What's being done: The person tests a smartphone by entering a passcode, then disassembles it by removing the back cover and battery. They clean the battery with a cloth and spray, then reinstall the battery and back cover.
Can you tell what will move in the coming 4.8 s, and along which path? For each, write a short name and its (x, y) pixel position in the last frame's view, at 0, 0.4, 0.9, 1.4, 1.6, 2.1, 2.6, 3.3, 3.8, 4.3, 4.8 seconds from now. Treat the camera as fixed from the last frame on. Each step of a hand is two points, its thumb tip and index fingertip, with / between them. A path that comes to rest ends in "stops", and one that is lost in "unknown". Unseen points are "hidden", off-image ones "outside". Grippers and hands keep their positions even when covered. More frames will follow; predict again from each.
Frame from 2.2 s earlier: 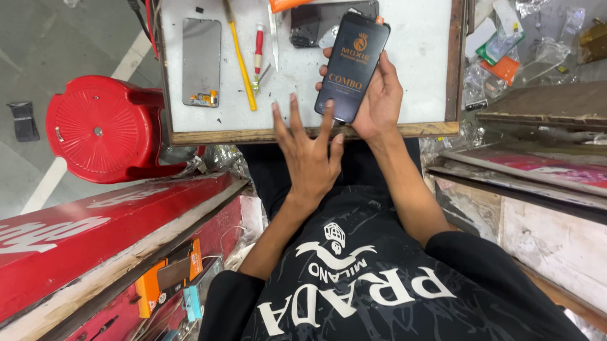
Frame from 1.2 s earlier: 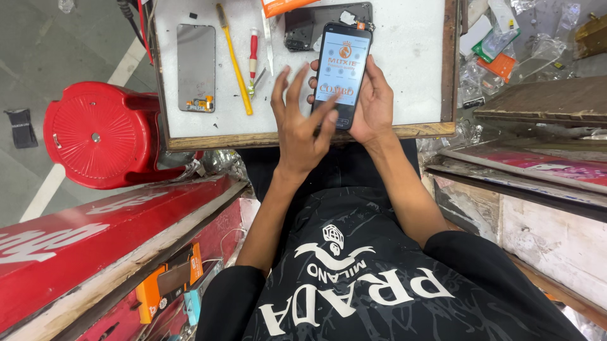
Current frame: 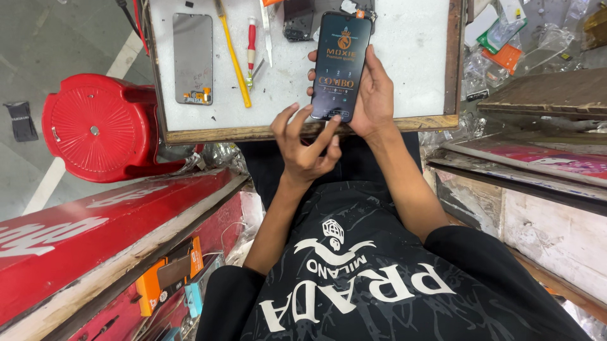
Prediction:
left hand: (336, 136)/(337, 119) (326, 119)/(321, 98) (349, 103)/(336, 67) (356, 102)/(341, 68) (350, 115)/(339, 85) (360, 96)/(341, 58) (349, 118)/(337, 89) (353, 97)/(345, 68) (344, 112)/(339, 85) (345, 120)/(341, 98) (350, 96)/(338, 67)

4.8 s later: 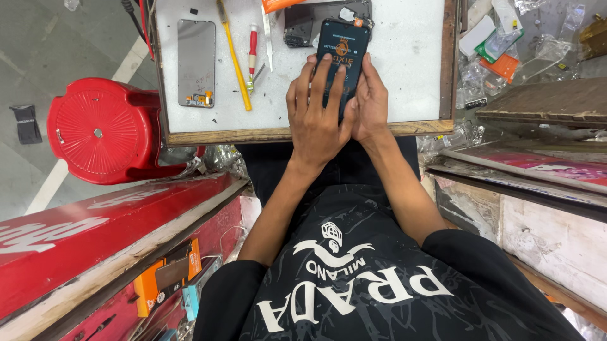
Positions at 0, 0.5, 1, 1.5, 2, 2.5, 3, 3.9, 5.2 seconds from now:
clear screen film with orange print: (339, 66) (339, 72) (338, 69) (338, 69) (339, 73) (336, 74) (333, 78) (335, 71) (341, 96)
left hand: (351, 98)/(339, 69) (346, 113)/(340, 89) (357, 96)/(350, 63) (353, 90)/(354, 57) (321, 139)/(317, 121) (334, 118)/(331, 103) (314, 101)/(320, 80) (303, 83)/(301, 59) (343, 126)/(340, 120)
right hand: (371, 56)/(335, 50) (370, 56)/(327, 47) (368, 58)/(332, 53) (369, 59)/(338, 51) (370, 54)/(326, 46) (367, 56)/(323, 51) (362, 66)/(319, 55) (364, 63)/(324, 60) (375, 62)/(332, 47)

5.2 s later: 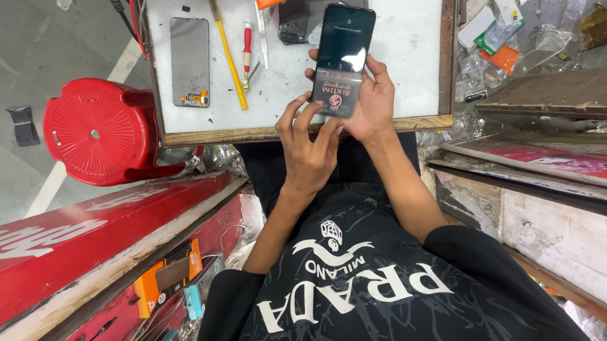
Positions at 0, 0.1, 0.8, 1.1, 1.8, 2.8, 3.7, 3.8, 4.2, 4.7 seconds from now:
smartphone with open back: (342, 59) (342, 57) (338, 62) (336, 61) (330, 65) (342, 63) (338, 65) stops
red charging cable: hidden hidden hidden hidden hidden (313, 148) (329, 142) (327, 146) stops
clear screen film with orange print: (337, 93) (335, 95) (332, 99) (331, 95) (327, 100) (340, 106) (338, 65) stops
left hand: (340, 123)/(336, 118) (342, 127)/(336, 122) (334, 131)/(330, 126) (334, 126)/(329, 121) (339, 130)/(331, 124) (345, 139)/(342, 134) (320, 113)/(303, 95) (323, 107)/(293, 63) (317, 124)/(292, 53) (322, 116)/(293, 54)
right hand: (371, 57)/(327, 42) (369, 56)/(327, 43) (366, 58)/(324, 44) (362, 56)/(323, 38) (356, 112)/(317, 44) (368, 56)/(327, 43) (365, 56)/(322, 45) (362, 55)/(320, 48) (363, 58)/(324, 52) (362, 58)/(320, 53)

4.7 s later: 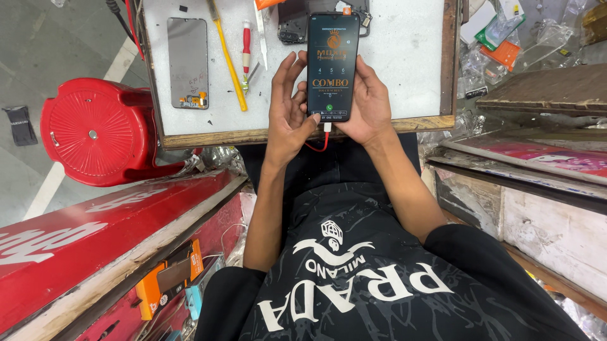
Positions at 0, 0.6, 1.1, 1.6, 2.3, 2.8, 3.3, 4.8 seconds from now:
smartphone with open back: (332, 67) (333, 67) (339, 61) (328, 62) (325, 71) (259, 87) (253, 93) (315, 77)
red charging cable: (324, 148) (325, 148) (320, 140) (310, 136) (303, 147) (299, 155) (296, 156) (220, 131)
clear screen film with orange print: (332, 67) (333, 67) (339, 61) (328, 62) (329, 67) (259, 87) (253, 93) hidden
flat orange and white box: (268, 3) (268, 3) (268, 3) (268, 3) (268, 3) hidden hidden (321, 90)
left hand: (319, 117)/(290, 54) (318, 116)/(290, 54) (322, 96)/(313, 76) (309, 95)/(305, 94) (317, 105)/(301, 87) (266, 113)/(260, 97) (259, 117)/(254, 103) (300, 96)/(307, 77)
right hand: (360, 57)/(317, 52) (359, 63)/(323, 54) (342, 74)/(328, 47) (331, 80)/(326, 63) (324, 86)/(325, 56) outside/(314, 1) outside (350, 105)/(358, 68)

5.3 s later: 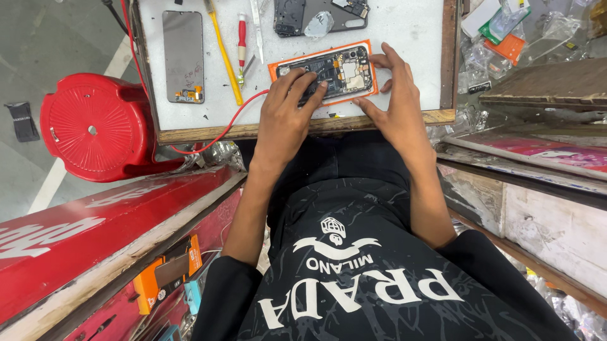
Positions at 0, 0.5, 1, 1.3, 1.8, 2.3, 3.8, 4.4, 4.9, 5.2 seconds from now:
small black speaker module: (352, 7) (352, 7) (352, 7) (350, 6) (333, 39) (311, 84) (311, 90) (291, 84) (291, 89) (290, 91)
left hand: (313, 104)/(324, 82) (319, 105)/(321, 64) (320, 107)/(312, 54) (320, 110)/(314, 58) (300, 76)/(295, 51) (300, 78)/(289, 56) (315, 115)/(301, 72) (299, 110)/(291, 63) (289, 109)/(290, 71) (293, 113)/(290, 85)
right hand: (355, 100)/(385, 42) (361, 96)/(383, 49) (376, 46)/(378, 25) (361, 12)/(376, 3) (344, 56)/(345, 45) (326, 88)/(321, 82) (321, 104)/(319, 96) (354, 82)/(345, 76) (314, 92)/(306, 79) (312, 95)/(304, 83)

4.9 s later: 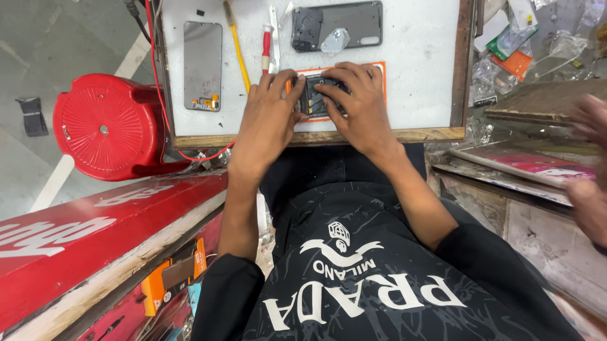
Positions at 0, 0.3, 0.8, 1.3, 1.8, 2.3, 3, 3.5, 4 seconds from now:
black motherboard cover plate: (306, 29) (306, 29) (306, 29) (306, 29) (306, 29) (306, 27) (316, 28) (389, 19) (391, 49)
small translucent plastic sticker: (335, 41) (335, 41) (335, 41) (335, 41) (335, 41) (335, 41) (335, 41) (339, 50) (276, 21)
left hand: (300, 115)/(303, 78) (304, 119)/(302, 92) (301, 115)/(301, 92) (302, 113)/(297, 77) (299, 113)/(298, 87) (319, 39)/(293, 26) (306, 22)/(305, 12) (332, 50)/(325, 39) (268, 25)/(267, 23)
right hand: (326, 100)/(319, 87) (323, 103)/(316, 91) (316, 114)/(307, 93) (313, 106)/(308, 93) (315, 108)/(309, 95) (317, 107)/(315, 95) (343, 50)/(346, 24) (378, 25)/(394, 10) (384, 45)/(396, 34)

